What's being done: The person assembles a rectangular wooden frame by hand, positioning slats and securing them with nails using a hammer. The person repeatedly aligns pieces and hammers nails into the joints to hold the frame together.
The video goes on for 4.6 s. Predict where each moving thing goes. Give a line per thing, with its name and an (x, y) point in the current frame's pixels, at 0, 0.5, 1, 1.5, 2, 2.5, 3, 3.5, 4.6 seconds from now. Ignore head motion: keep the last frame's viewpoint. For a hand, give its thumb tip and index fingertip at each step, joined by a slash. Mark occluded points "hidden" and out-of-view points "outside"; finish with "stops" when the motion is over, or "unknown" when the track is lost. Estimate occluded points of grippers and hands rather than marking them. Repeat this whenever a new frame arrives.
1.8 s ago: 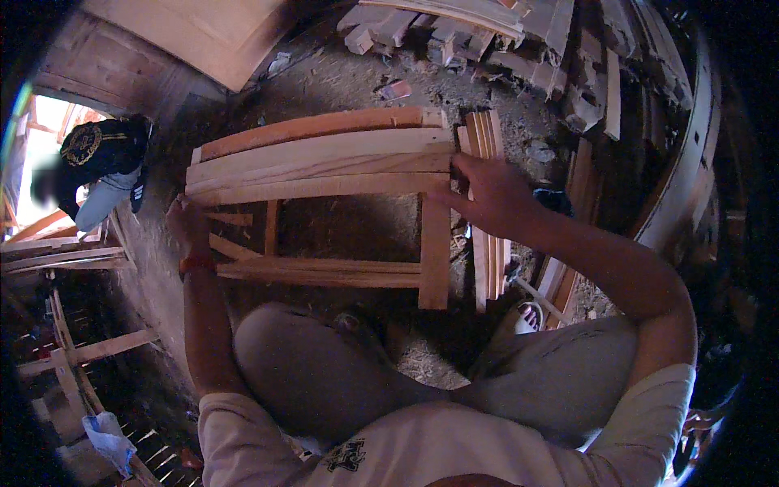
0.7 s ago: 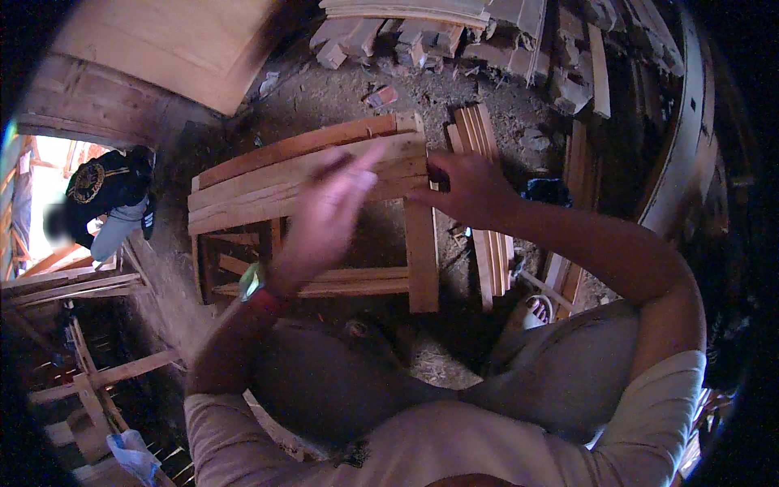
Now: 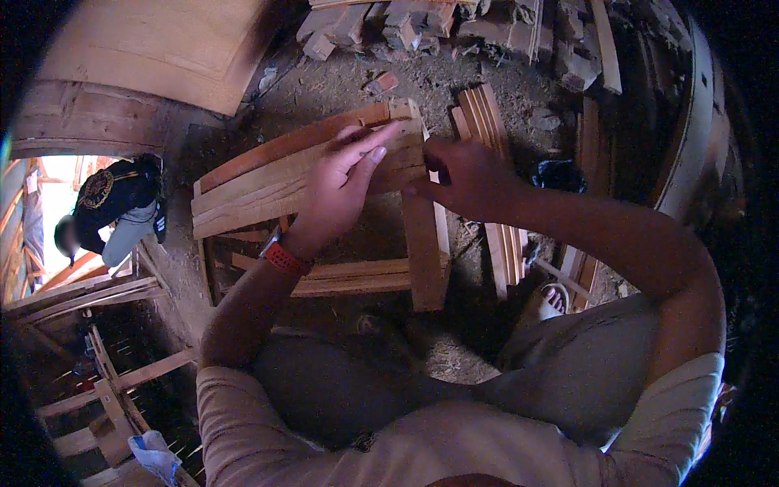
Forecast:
wooden-handled hammer: (560, 275) (560, 275) (560, 275) (560, 275) (557, 275) (501, 153) (475, 153) (505, 130) (463, 167)
left hand: (384, 152)/(394, 126) (397, 168)/(399, 160) (404, 171)/(403, 164) (404, 172)/(396, 168) (411, 170)/(404, 169) (411, 176)/(410, 170) (405, 177)/(399, 168) (433, 163)/(432, 158) (406, 173)/(405, 167)
right hand: (411, 190)/(431, 170) (416, 185)/(432, 165) (417, 186)/(422, 163) (481, 210)/(484, 169) (590, 274)/(592, 263) (585, 213)/(584, 176) (525, 188)/(525, 166) (574, 163)/(568, 163) (542, 201)/(539, 182)

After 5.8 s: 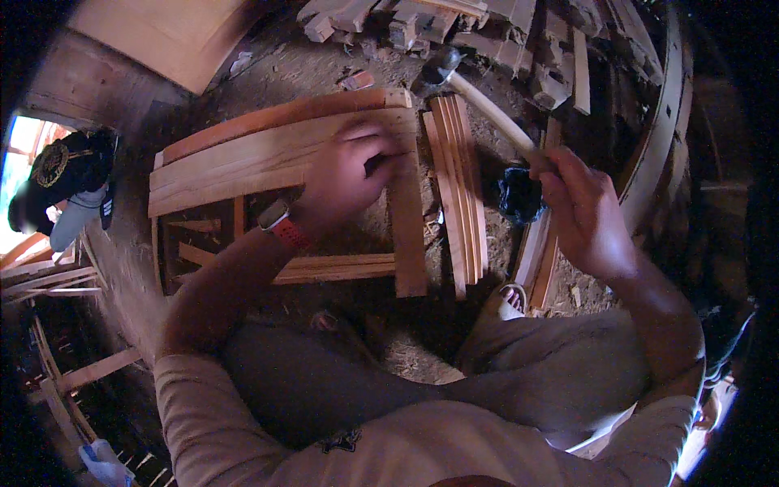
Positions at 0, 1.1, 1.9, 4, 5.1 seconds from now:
wooden-handled hammer: (493, 113) (464, 83) (428, 100) (476, 148) (507, 105)
pale wooden slat: (273, 180) (297, 178) (284, 179) (265, 183) (262, 185)
left hand: (393, 162)/(394, 148) (162, 206)/(158, 216) (158, 203)/(158, 209) (400, 164)/(396, 139) (395, 162)/(397, 152)
right hand: (550, 176)/(542, 163) (464, 155)/(483, 139) (413, 175)/(441, 146) (527, 197)/(520, 173) (555, 187)/(549, 146)

